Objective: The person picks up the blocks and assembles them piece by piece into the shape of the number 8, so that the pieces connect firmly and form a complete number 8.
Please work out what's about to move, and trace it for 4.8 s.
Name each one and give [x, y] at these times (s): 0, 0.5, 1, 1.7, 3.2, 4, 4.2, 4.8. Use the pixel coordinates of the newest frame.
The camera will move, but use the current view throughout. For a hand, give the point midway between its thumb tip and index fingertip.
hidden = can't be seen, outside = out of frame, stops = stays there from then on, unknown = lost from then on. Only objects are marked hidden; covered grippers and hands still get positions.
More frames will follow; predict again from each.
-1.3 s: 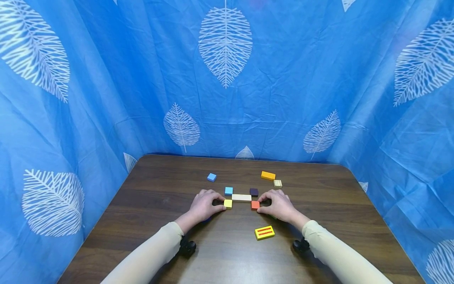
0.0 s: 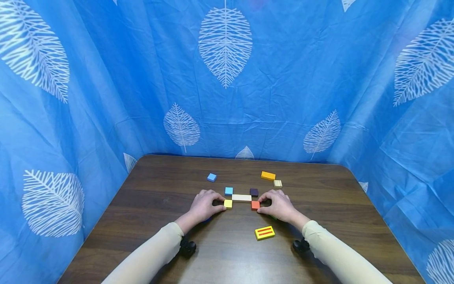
right hand: [260, 208] [260, 208] [260, 208] [262, 209] [275, 204] [279, 211] [279, 212] [280, 215]

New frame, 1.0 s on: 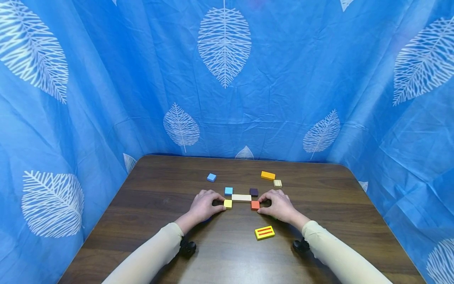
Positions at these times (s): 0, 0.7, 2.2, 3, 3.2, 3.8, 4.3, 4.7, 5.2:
right hand: [260, 208] [262, 208] [275, 204] [278, 210] [279, 211] [279, 214] stops

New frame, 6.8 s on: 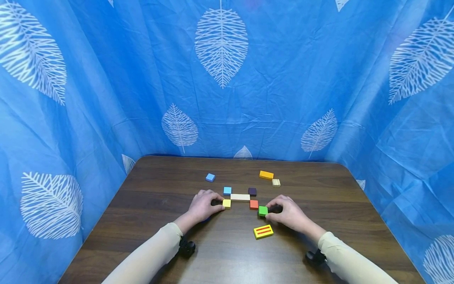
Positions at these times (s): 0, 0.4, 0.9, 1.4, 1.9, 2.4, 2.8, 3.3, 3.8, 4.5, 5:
green square block: [262, 211] [257, 213] [255, 214] stops
right hand: [268, 213] [262, 216] [259, 217] stops

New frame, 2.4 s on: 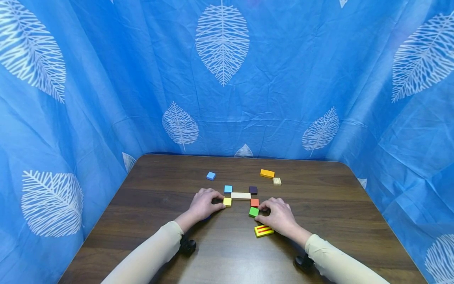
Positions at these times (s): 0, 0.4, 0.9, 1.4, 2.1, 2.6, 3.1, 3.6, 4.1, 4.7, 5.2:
dark blue square block: hidden hidden hidden hidden hidden [205, 216] [205, 216] [205, 214] [204, 214] [210, 215] [228, 213]
left hand: [226, 203] [226, 203] [226, 203] [226, 204] [226, 203] [224, 201] [205, 204] [203, 218] [202, 219] [208, 219] [225, 217]

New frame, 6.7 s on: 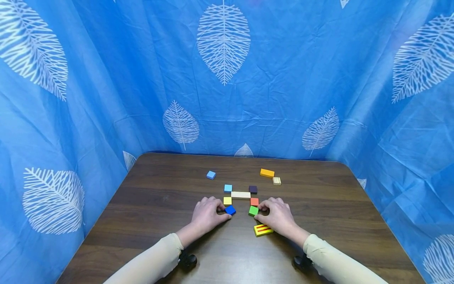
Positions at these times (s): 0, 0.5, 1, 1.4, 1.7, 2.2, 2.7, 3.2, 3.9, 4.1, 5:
right hand: [258, 215] [258, 215] [258, 215] [258, 215] [258, 214] [259, 215] [259, 215] [259, 215] [261, 213] [265, 213] [272, 228]

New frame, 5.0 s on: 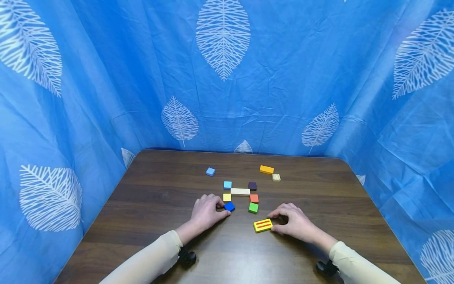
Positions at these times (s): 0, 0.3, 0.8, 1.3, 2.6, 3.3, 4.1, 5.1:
yellow block with red stripes: [262, 226] [262, 225] [262, 225] [252, 217] [243, 216] stops
right hand: [271, 225] [271, 226] [270, 226] [261, 220] [252, 220] [249, 218] [250, 216] [257, 210]

